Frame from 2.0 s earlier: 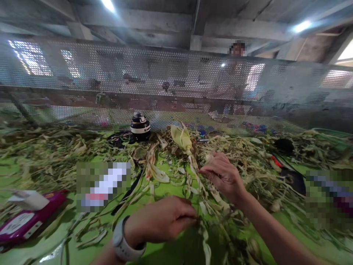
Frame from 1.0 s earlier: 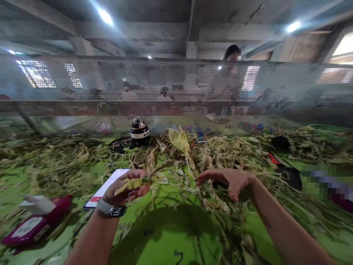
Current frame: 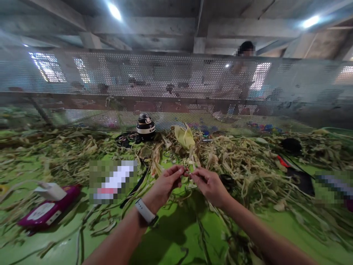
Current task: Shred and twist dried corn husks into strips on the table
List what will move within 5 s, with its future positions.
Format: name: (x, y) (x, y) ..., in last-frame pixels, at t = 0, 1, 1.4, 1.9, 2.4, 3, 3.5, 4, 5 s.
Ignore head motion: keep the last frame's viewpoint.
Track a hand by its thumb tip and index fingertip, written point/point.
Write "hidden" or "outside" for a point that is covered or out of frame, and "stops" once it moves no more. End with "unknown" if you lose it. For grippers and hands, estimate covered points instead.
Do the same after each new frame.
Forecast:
left hand: (188, 171)/(185, 170) (188, 174)/(192, 176) (188, 174)/(192, 176) (194, 178)/(195, 181) (188, 178)/(191, 177) (187, 179)/(192, 173) (187, 179)/(192, 173) (190, 179)/(193, 181) (188, 175)/(188, 182)
right hand: (192, 175)/(194, 182) (193, 178)/(198, 188) (194, 175)/(198, 184) (196, 173)/(195, 180) (192, 181)/(195, 171) (192, 179)/(196, 183) (190, 179)/(196, 186) (192, 180)/(198, 189) (192, 180)/(195, 191)

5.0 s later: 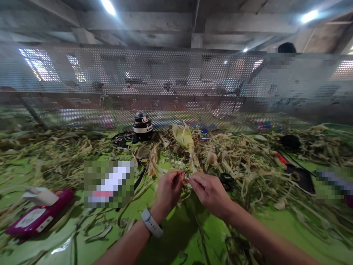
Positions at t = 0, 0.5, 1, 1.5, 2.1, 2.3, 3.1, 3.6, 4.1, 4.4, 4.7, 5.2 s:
dried corn husk strip: (186, 179) (198, 182) (197, 178) (195, 178) (192, 178) (193, 178) (190, 179) (194, 188) (194, 190) (196, 191) (196, 195) (195, 191)
left hand: (186, 175)/(187, 183) (201, 184)/(198, 187) (194, 184)/(195, 189) (195, 179)/(194, 185) (194, 181)/(190, 178) (194, 181)/(190, 178) (193, 177)/(189, 181) (198, 196)/(197, 197) (197, 189)/(194, 194) (197, 192)/(195, 193) (197, 198)/(194, 194) (195, 198)/(193, 193)
right hand: (191, 180)/(194, 192) (199, 167)/(199, 170) (199, 170)/(198, 174) (196, 171)/(195, 177) (194, 173)/(194, 179) (194, 174)/(194, 179) (193, 175)/(193, 180) (188, 183)/(191, 186) (195, 194)/(200, 195) (197, 186)/(200, 191) (203, 200)/(204, 203) (202, 197)/(195, 193)

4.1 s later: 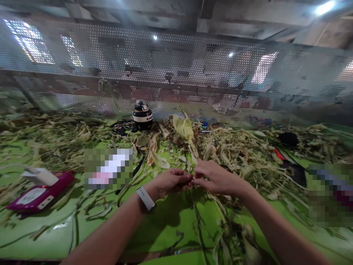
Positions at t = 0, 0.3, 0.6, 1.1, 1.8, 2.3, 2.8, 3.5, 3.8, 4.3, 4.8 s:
dried corn husk strip: (192, 178) (194, 179) (195, 183) (193, 179) (192, 176) (194, 172) (195, 170) (196, 171) (195, 170) (195, 170) (195, 167)
left hand: (195, 177)/(192, 182) (195, 180)/(193, 182) (195, 185)/(192, 182) (193, 186)/(192, 181) (191, 181)/(193, 178) (192, 175)/(196, 173) (190, 177)/(199, 173) (190, 176)/(196, 172) (190, 176)/(196, 172) (190, 174)/(195, 170) (188, 172)/(192, 168)
right hand: (194, 182)/(198, 184) (196, 175)/(198, 179) (201, 188)/(201, 191) (199, 185)/(193, 181) (197, 184)/(193, 180) (199, 175)/(195, 174) (197, 177)/(192, 176) (198, 172)/(196, 171) (197, 177)/(193, 173) (197, 172)/(197, 171) (201, 170)/(202, 170)

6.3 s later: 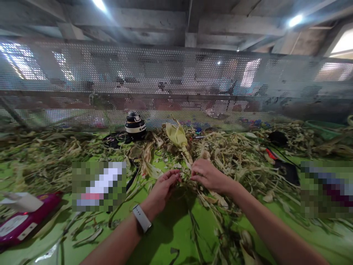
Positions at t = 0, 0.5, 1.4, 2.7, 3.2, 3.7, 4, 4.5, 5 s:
dried corn husk strip: (185, 175) (186, 174) (185, 177) (183, 176) (178, 180) (186, 182) (184, 179) (181, 177) (182, 174)
left hand: (181, 175)/(179, 172) (181, 177)/(181, 172) (183, 180)/(182, 174) (179, 181)/(180, 180) (182, 179)/(182, 183) (188, 182)/(186, 187) (186, 181)/(183, 186) (174, 171)/(172, 174) (174, 170)/(171, 172)
right hand: (190, 178)/(193, 180) (189, 175)/(195, 180) (186, 180)/(193, 187) (186, 172)/(191, 179) (178, 190)/(184, 194) (183, 170)/(187, 181) (181, 173)/(186, 178) (188, 179)/(195, 180) (195, 162)/(198, 168)

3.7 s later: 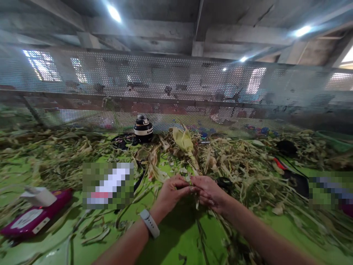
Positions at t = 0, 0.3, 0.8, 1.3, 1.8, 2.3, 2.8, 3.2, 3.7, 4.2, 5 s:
dried corn husk strip: (193, 188) (191, 184) (188, 182) (189, 179) (192, 180) (193, 182) (202, 207) (188, 182) (179, 176) (179, 172) (178, 172)
black-handled scissors: (223, 183) (223, 183) (223, 183) (223, 183) (223, 183) (223, 183) (223, 183) (223, 183) (222, 183) (243, 160) (199, 172)
left hand: (195, 188)/(193, 193) (193, 187)/(190, 191) (181, 176)/(179, 179) (181, 175)/(178, 176) (187, 179)/(181, 183) (181, 174)/(183, 180) (203, 201)/(202, 206) (191, 181)/(187, 187) (179, 170)/(177, 170) (177, 167)/(177, 170) (180, 168)/(180, 171)
right hand: (191, 176)/(194, 187) (189, 178)/(193, 184) (195, 185)/(202, 186) (203, 168)/(205, 174) (200, 169)/(208, 177) (206, 163)/(215, 175) (206, 168)/(212, 179) (223, 152)/(221, 156) (226, 189)/(222, 184) (244, 164)/(243, 162) (202, 181)/(205, 178)

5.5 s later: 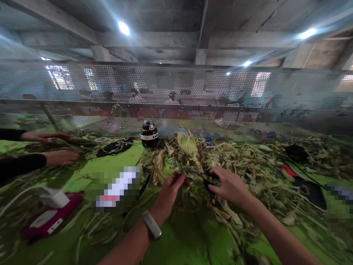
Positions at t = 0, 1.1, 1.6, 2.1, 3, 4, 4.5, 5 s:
dried corn husk strip: (186, 174) (187, 176) (178, 173) (174, 170) (178, 175) (185, 174) (187, 175) (188, 178)
black-handled scissors: (205, 177) (207, 180) (201, 186) (200, 186) (198, 185) (208, 181) (206, 183) (205, 185)
left hand: (185, 174)/(186, 180) (189, 177)/(187, 181) (186, 174)/(183, 174) (185, 173)/(179, 169) (189, 178)/(181, 171) (184, 173)/(183, 174) (188, 176)/(188, 178) (191, 179)/(190, 180)
right hand: (210, 185)/(210, 175) (208, 185)/(213, 184) (202, 187)/(205, 201) (201, 185)/(204, 200) (197, 188)/(200, 199) (203, 186)/(212, 191) (203, 190)/(211, 192) (201, 190)/(211, 192)

